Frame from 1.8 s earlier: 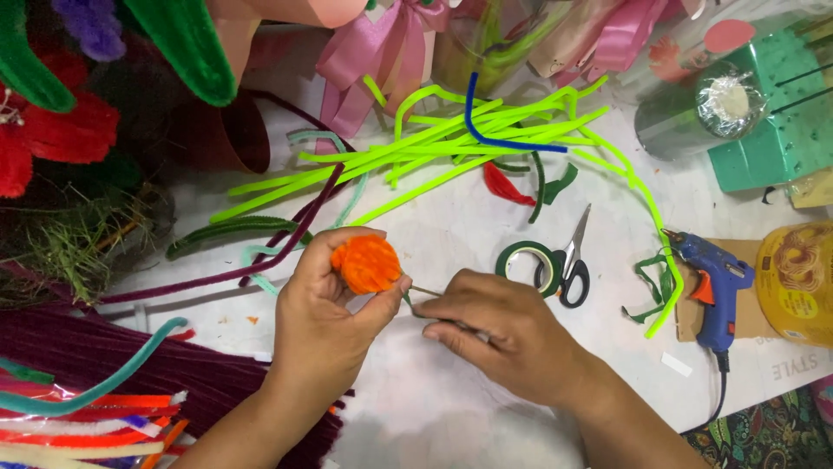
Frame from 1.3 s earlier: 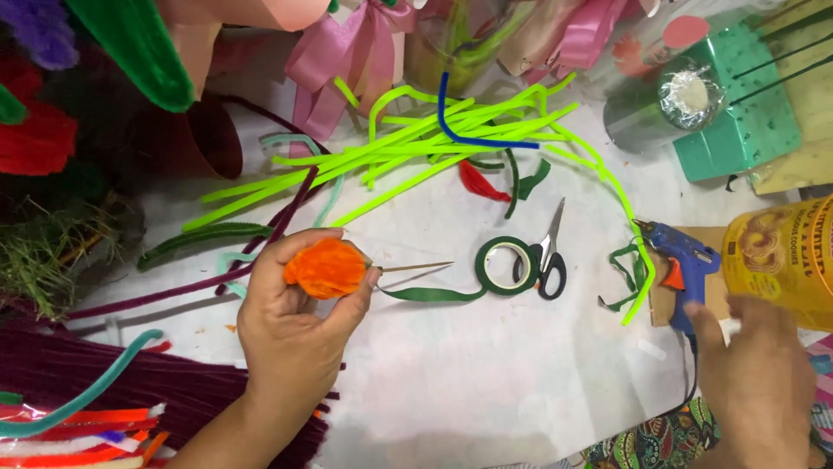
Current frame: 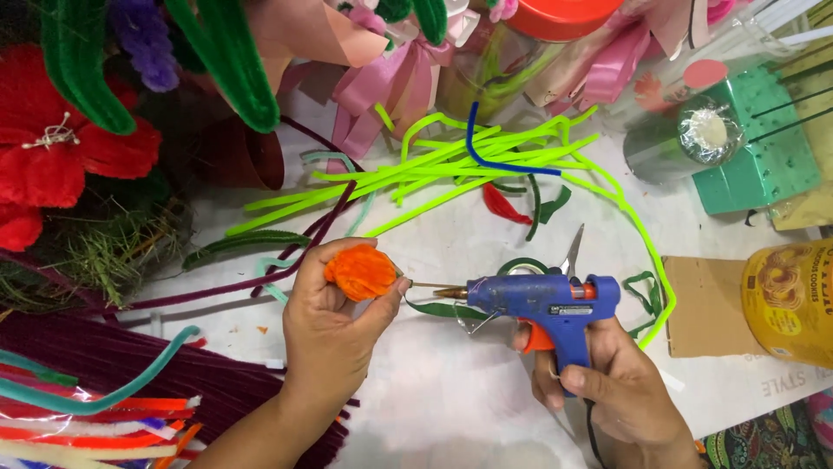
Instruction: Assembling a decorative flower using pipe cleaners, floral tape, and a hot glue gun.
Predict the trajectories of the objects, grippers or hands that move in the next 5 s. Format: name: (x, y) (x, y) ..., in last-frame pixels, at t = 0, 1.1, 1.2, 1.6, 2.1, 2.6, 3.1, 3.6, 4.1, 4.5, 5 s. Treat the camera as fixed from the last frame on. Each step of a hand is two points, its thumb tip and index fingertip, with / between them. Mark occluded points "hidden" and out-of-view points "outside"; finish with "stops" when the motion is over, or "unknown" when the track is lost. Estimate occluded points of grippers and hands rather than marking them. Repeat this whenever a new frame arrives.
orange pipe-cleaner flower on a stem: (364, 272) (367, 275) (368, 275) (369, 276) (366, 273) (368, 275) (366, 274) (360, 278) (340, 276) (346, 279) (366, 282)
blue hot glue gun: (549, 305) (521, 303) (523, 302) (522, 305) (525, 305) (550, 295) (734, 277) (708, 275) stops
left hand: (403, 286)/(366, 249) (406, 289)/(369, 249) (406, 289)/(370, 250) (407, 290)/(371, 252) (406, 287)/(368, 249) (406, 289)/(370, 252) (406, 288)/(368, 250) (403, 287)/(362, 251) (387, 278)/(335, 245) (392, 283)/(347, 248) (400, 287)/(368, 253)
right hand: (566, 373)/(549, 302) (518, 351)/(516, 298) (522, 351)/(522, 295) (520, 354)/(519, 300) (527, 356)/(528, 303) (549, 350)/(553, 299) (720, 302)/(718, 300) (497, 340)/(499, 289) (469, 330)/(468, 283) (423, 306)/(419, 300) (420, 302)/(427, 297)

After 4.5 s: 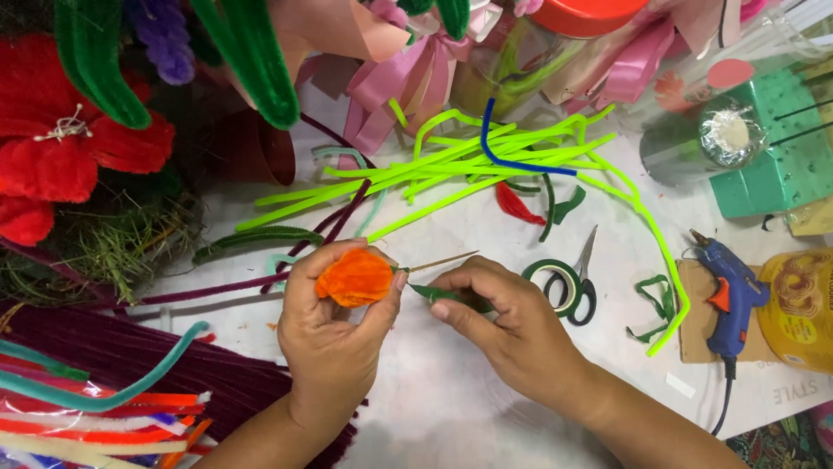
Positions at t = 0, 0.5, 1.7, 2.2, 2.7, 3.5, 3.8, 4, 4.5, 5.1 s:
orange pipe-cleaner flower on a stem: (358, 278) (377, 280) (420, 325) (359, 273) (326, 259) (310, 260) (308, 261) (307, 263) (301, 266) (299, 270)
black-handled scissors: (578, 279) (578, 279) (578, 279) (578, 279) (578, 279) (585, 279) (610, 294) (596, 314) (515, 291) (582, 275)
left hand: (404, 282)/(359, 246) (412, 286)/(379, 251) (455, 365)/(440, 303) (414, 297)/(374, 247) (385, 273)/(334, 229) (375, 266)/(309, 229) (373, 267)/(306, 231) (375, 272)/(305, 232) (374, 272)/(302, 234) (373, 274)/(298, 234)
right hand: (435, 307)/(431, 300) (432, 302)/(440, 297) (447, 333)/(442, 346) (516, 247)/(484, 217) (610, 277)/(621, 271) (594, 314)/(604, 283) (624, 331)/(620, 289) (611, 348)/(616, 292) (543, 311)/(537, 275) (593, 298)/(594, 262)

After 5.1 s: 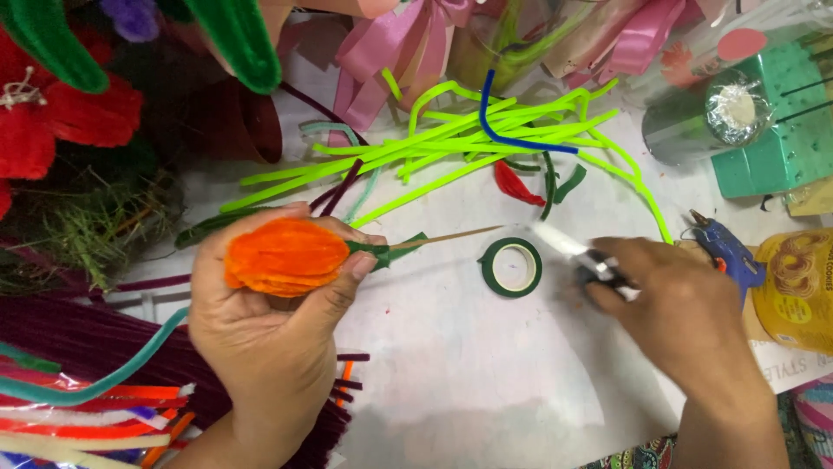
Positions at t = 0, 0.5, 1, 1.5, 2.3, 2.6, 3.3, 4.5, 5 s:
orange pipe-cleaner flower on a stem: (290, 257) (341, 261) (355, 267) (378, 277) (388, 275) (369, 252) (379, 250) (366, 253) (356, 245)
black-handled scissors: (588, 259) (619, 259) stops
left hand: (370, 260)/(288, 218) (402, 277)/(350, 231) (413, 278)/(360, 236) (424, 285)/(391, 244) (433, 294)/(407, 244) (416, 277)/(385, 233) (426, 277)/(392, 237) (412, 270)/(375, 225) (409, 266)/(366, 232)
right hand: (593, 282)/(596, 245) (566, 319)/(567, 290) (430, 348)/(429, 355) (504, 318)/(501, 338) (576, 233)/(547, 197) (604, 240)/(646, 187) (447, 296)/(461, 246) (526, 296)/(498, 290) (547, 228)/(539, 186)

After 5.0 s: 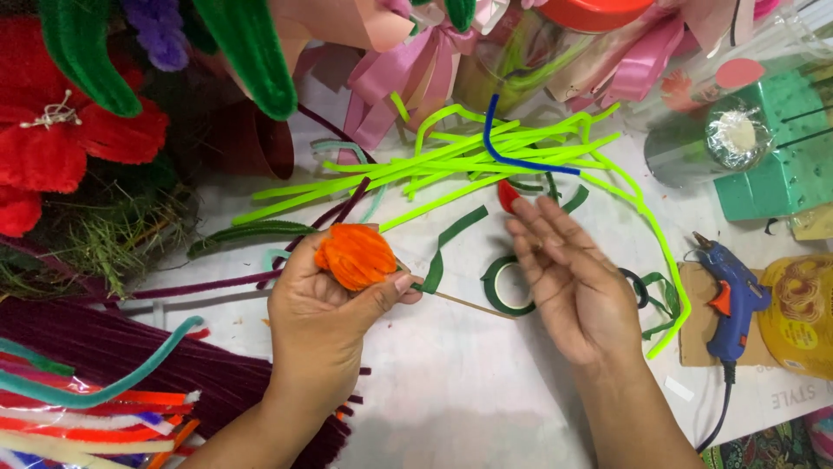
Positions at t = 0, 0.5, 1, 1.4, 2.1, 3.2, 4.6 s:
orange pipe-cleaner flower on a stem: (358, 258) (365, 257) (342, 255) (339, 258) (360, 261) (432, 201) (430, 200)
left hand: (409, 280)/(369, 246) (413, 282)/(379, 247) (392, 271)/(353, 234) (386, 269)/(342, 226) (404, 279)/(367, 237) (441, 307)/(435, 319) (437, 310)/(435, 316)
right hand: (546, 246)/(539, 204) (454, 300)/(450, 276) (443, 330)/(431, 321) (516, 291)/(500, 298) (452, 294)/(457, 287) (458, 308)/(467, 313) (435, 314)/(455, 314)

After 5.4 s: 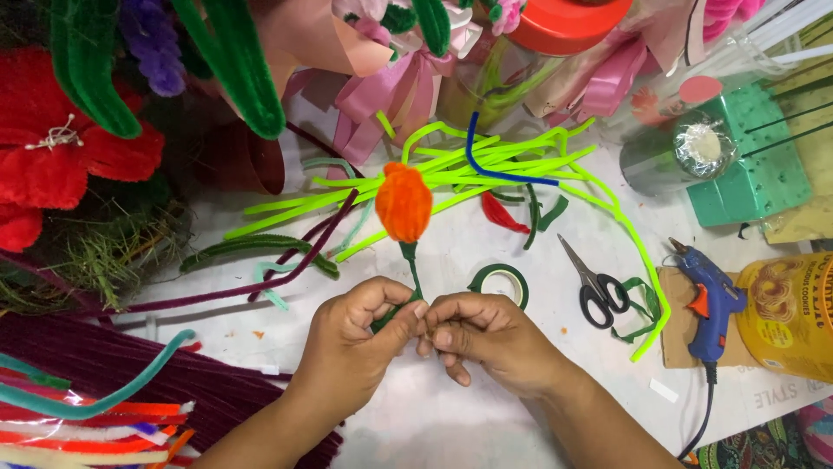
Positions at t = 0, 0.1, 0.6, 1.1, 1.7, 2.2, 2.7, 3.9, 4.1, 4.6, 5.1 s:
orange pipe-cleaner flower on a stem: (405, 207) (400, 210) (419, 181) (404, 184) (392, 206) (365, 192) (402, 157) (353, 206) (352, 175) (394, 146) (381, 174)
left hand: (423, 307)/(417, 322) (425, 309)/(419, 322) (415, 308)/(417, 289) (419, 313)/(417, 320) (425, 316)/(422, 325) (421, 305)/(418, 317) (416, 305)/(418, 310) (421, 311)/(424, 322) (416, 305)/(420, 316) (416, 305)/(423, 311) (421, 313)/(426, 323)
right hand: (434, 338)/(422, 334) (432, 337)/(427, 336) (438, 317)/(441, 316) (431, 319)/(442, 314) (419, 329)/(440, 322) (431, 329)/(431, 338) (443, 309)/(440, 318) (423, 324)/(434, 316) (438, 317)/(419, 319) (435, 319)/(439, 319) (432, 321)/(442, 317)

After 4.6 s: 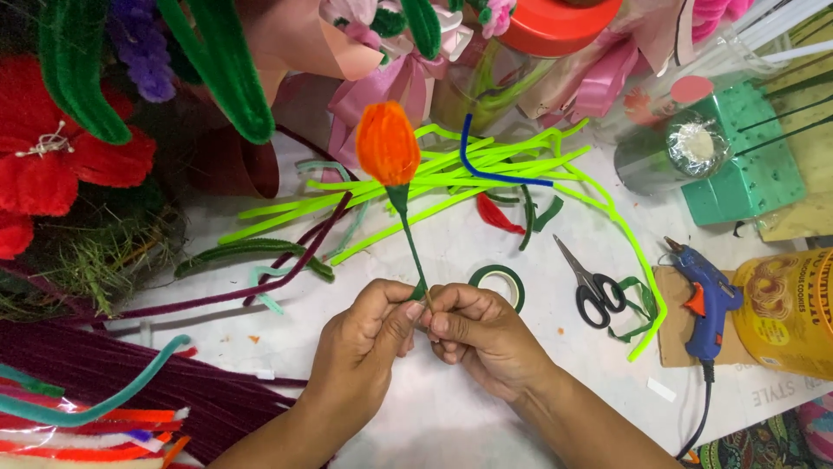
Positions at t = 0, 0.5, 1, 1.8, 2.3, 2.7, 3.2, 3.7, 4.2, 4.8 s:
orange pipe-cleaner flower on a stem: (388, 149) (375, 176) (392, 196) (367, 148) (342, 180) (400, 156) (490, 206) (511, 201) (521, 224) (362, 151)
left hand: (412, 307)/(419, 312) (417, 314)/(422, 325) (417, 316)/(423, 325) (421, 310)/(419, 319) (424, 317)/(426, 326) (420, 317)/(428, 324) (447, 349)/(441, 363) (440, 339)/(432, 350) (446, 343)/(439, 358) (428, 313)/(428, 316)
right hand: (431, 320)/(435, 321) (428, 322)/(438, 318) (417, 326)/(432, 318) (431, 319)/(438, 318) (423, 327)/(434, 319) (426, 337)/(426, 287) (456, 314)/(458, 314) (450, 306)/(469, 301) (449, 318)/(466, 311) (451, 307)/(444, 304)

